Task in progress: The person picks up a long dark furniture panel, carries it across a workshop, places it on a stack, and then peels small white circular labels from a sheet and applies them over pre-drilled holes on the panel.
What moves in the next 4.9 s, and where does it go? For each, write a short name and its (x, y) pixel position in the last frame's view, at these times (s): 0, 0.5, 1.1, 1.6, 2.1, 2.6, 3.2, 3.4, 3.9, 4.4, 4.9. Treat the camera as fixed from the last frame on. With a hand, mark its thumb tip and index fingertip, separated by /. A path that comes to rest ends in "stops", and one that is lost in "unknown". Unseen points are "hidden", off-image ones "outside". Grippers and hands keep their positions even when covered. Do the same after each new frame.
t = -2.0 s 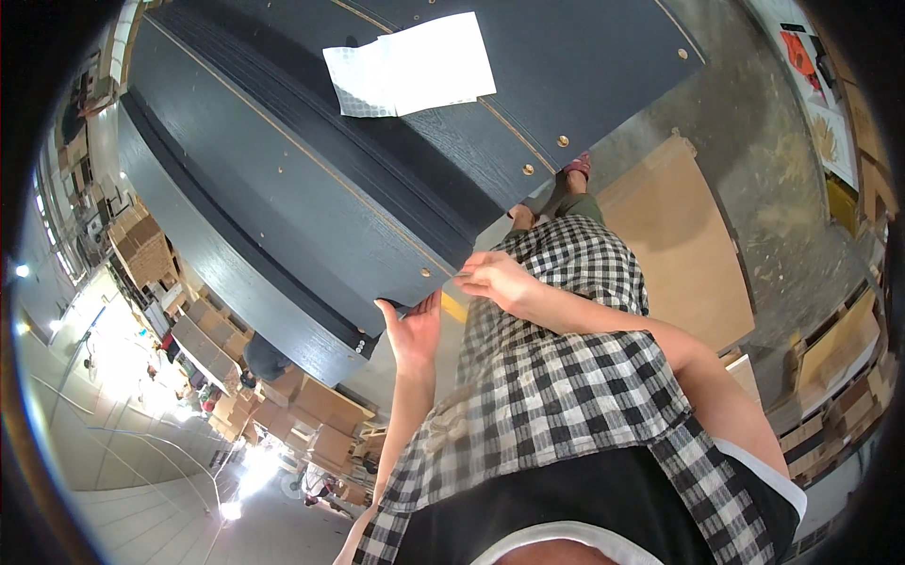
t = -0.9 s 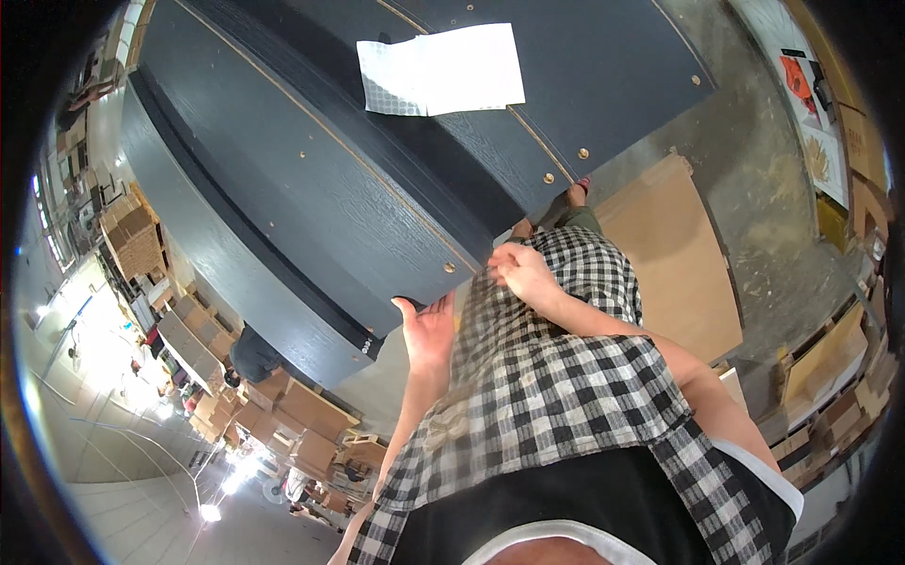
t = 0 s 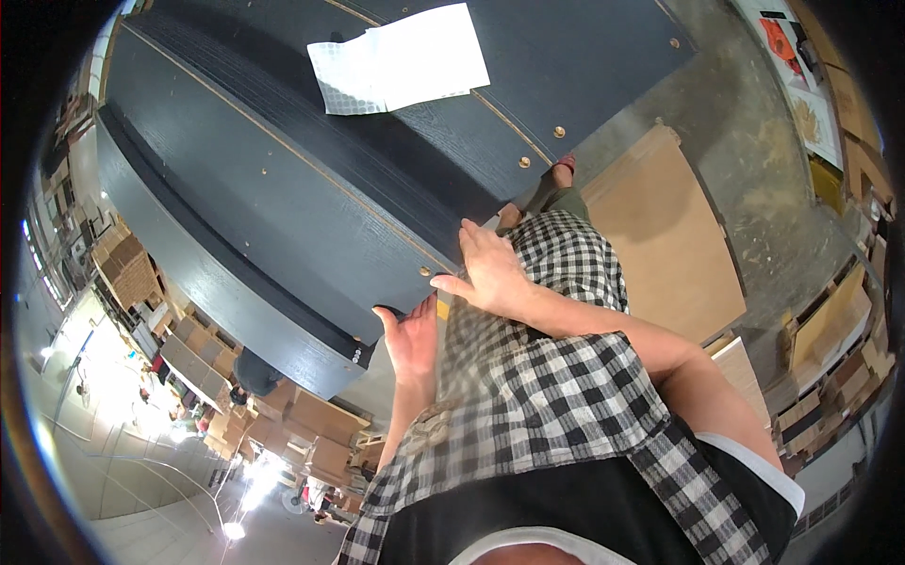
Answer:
white sheet of round labels: (400, 62) (400, 62) (400, 62) (400, 62) (400, 62) (400, 62) (400, 62) (400, 62) (400, 62) (400, 62) (366, 70)
left hand: (371, 305)/(402, 280) (359, 309)/(389, 284) (381, 294)/(420, 277) (291, 357)/(313, 343) (306, 332)/(324, 308) (300, 338)/(322, 312) (305, 346)/(324, 325) (305, 345)/(324, 327) (304, 342)/(324, 331) (255, 330)/(240, 331) (404, 75)/(373, 56)
right hand: (437, 281)/(469, 227) (424, 286)/(439, 238) (434, 247)/(450, 225) (453, 172)/(477, 167) (480, 117)/(501, 114) (477, 128)/(500, 133) (458, 194)/(493, 177) (444, 205)/(473, 190) (448, 192)/(475, 179) (471, 197)/(482, 163) (692, 161)/(682, 158)

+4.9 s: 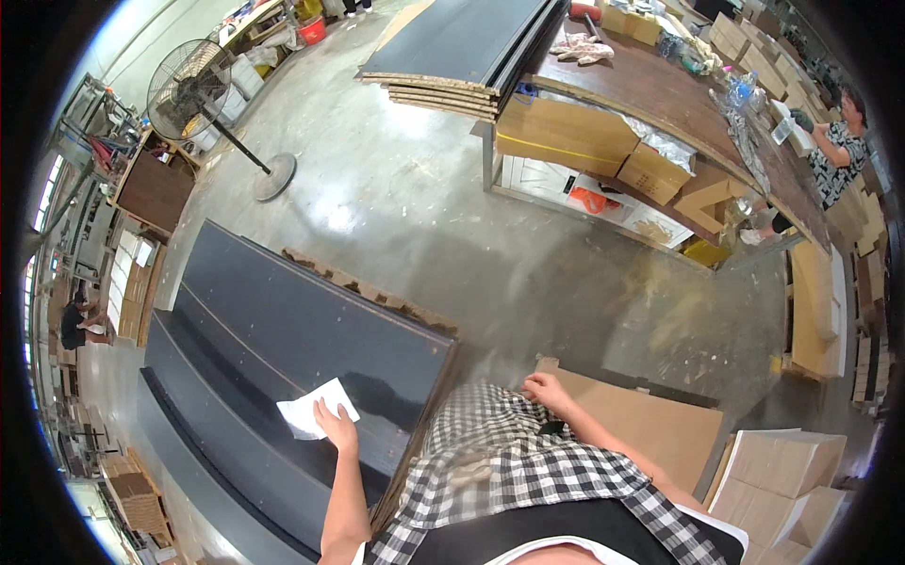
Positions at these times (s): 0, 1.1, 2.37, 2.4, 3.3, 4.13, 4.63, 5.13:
bundle of long dark furniture panels: (460, 37) (473, 38) (493, 53) (494, 53) (486, 64) (509, 83) (537, 68) (525, 34)
left hand: (339, 405)/(321, 395) (382, 63)/(365, 74) (434, 81)/(422, 93) (434, 84)/(422, 96) (404, 93)/(398, 110) (416, 188)/(407, 216) (426, 271)/(431, 266) (415, 331)/(422, 336)
right hand: (523, 383)/(522, 384) (539, 121)/(529, 129) (558, 95)/(552, 100) (560, 98)/(554, 102) (549, 88)/(551, 110) (563, 95)/(555, 108) (583, 79)/(569, 95) (553, 3)/outside

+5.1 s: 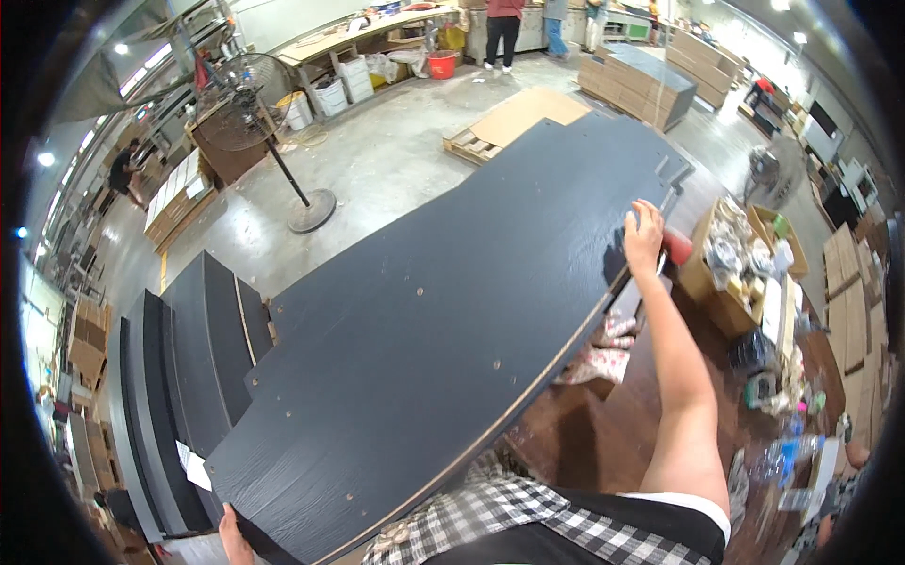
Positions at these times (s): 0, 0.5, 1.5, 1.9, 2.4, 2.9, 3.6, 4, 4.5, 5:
bundle of long dark furniture panels: (460, 332) (466, 312) (438, 385) (396, 347) (422, 304) (413, 286) (325, 386) (357, 403) (364, 482) (331, 474)
left hand: (224, 503)/(237, 502) (225, 517)/(239, 519) (195, 503)/(211, 512) (162, 503)/(175, 500) (143, 488)/(146, 475) (143, 497)/(146, 476) (158, 501)/(160, 485) (168, 503)/(171, 496) outside/(200, 562) outside
right hand: (631, 216)/(635, 205) (630, 155)/(638, 159) (663, 184)/(665, 199) (697, 137)/(688, 143) (689, 148)/(678, 143) (685, 146)/(673, 162) (696, 153)/(688, 148) unknown

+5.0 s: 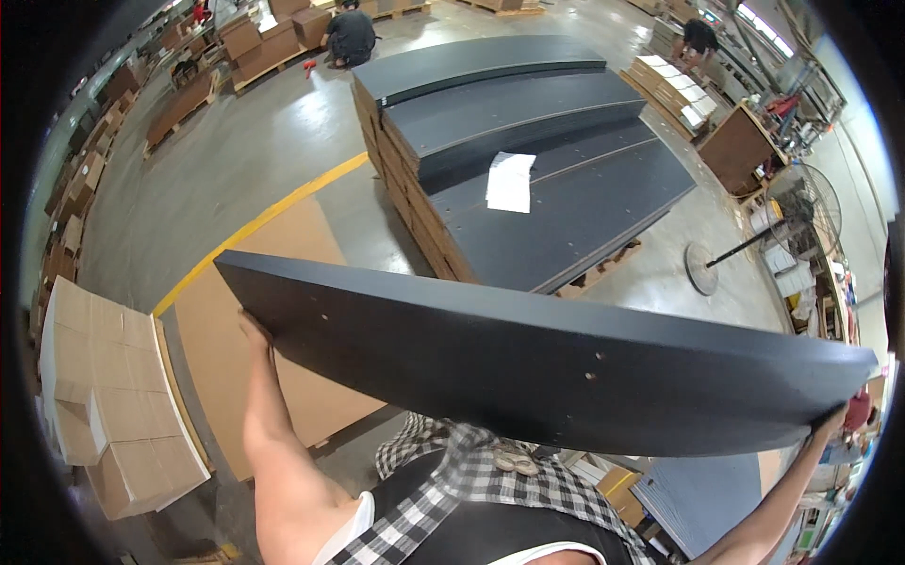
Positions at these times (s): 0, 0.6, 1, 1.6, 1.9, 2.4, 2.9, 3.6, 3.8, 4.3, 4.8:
bundle of long dark furniture panels: (530, 370) (433, 236) (423, 147) (406, 109) (410, 103) (438, 189) (467, 97) (489, 87) (479, 83) (459, 96) (470, 106)
left hand: (242, 299)/(253, 289) (182, 365)/(193, 364) (195, 315)/(206, 322) (212, 284)/(224, 298) (213, 282)/(225, 297) (214, 275)/(229, 289) (281, 215)/(296, 227) (366, 166)/(374, 181) (376, 160)/(383, 176) (391, 155)/(400, 172) (405, 156)/(409, 179)

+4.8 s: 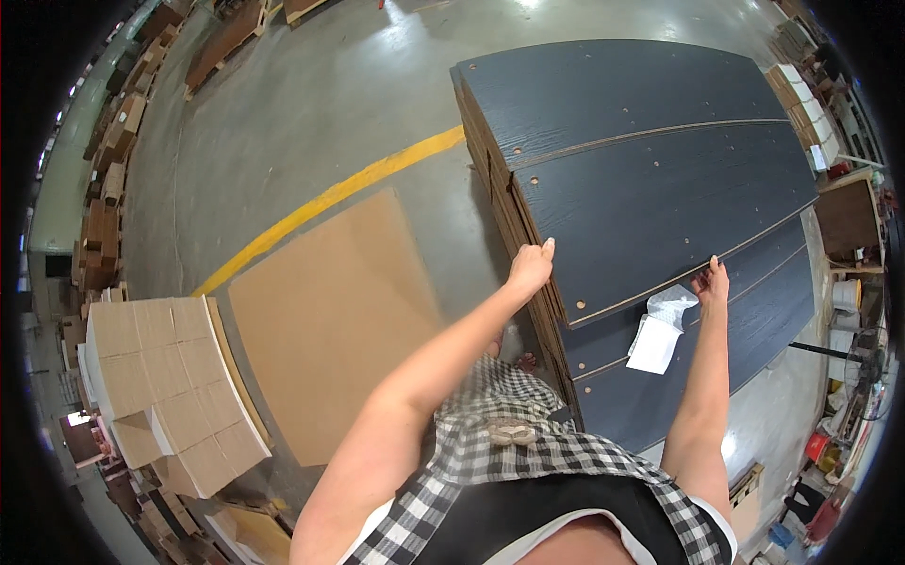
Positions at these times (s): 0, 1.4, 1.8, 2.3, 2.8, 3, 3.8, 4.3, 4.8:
bundle of long dark furniture panels: (665, 212) (723, 231) stops
white sheet of round labels: (659, 331) (659, 331) (654, 317) (636, 324) (652, 380) (671, 377) (685, 411) (683, 413) (701, 435)
left hand: (549, 238)/(546, 273) (479, 289)/(465, 277) (508, 344)/(504, 336) (546, 361)/(545, 348) (606, 347)/(612, 313) (626, 354)/(643, 321) (633, 376)/(676, 322) (663, 360)/(673, 364) (655, 344)/(699, 335)
right hand: (712, 255)/(708, 255) (646, 391)/(653, 386) (672, 304)/(685, 307) (636, 323)/(654, 322) (659, 377)/(674, 366) (666, 390)/(686, 378) (669, 428)/(700, 428) (672, 449)/(682, 441) (686, 435)/(713, 421)

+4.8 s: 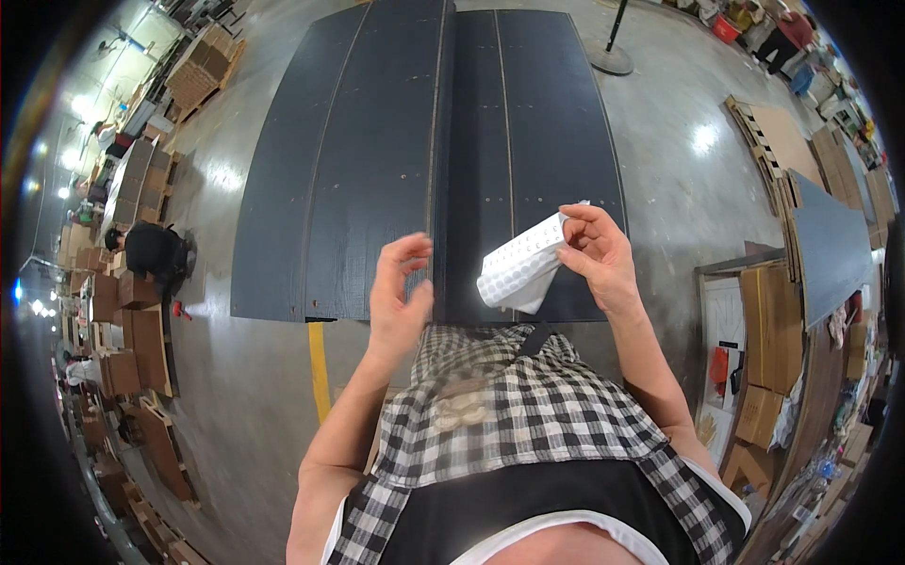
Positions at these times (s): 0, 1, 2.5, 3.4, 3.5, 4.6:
white sheet of round labels: (526, 263) (493, 290) (505, 311) (518, 318) (516, 316) (495, 310)
left hand: (430, 283)/(428, 237) (457, 289)/(447, 278) (488, 310)/(486, 303) (494, 307)/(500, 293) (492, 305)/(498, 292) (455, 299)/(464, 295)
right hand: (561, 256)/(564, 212) (533, 272)/(536, 266) (531, 286)/(533, 282) (541, 292)/(534, 281) (542, 290)/(536, 281) (534, 276)/(533, 273)

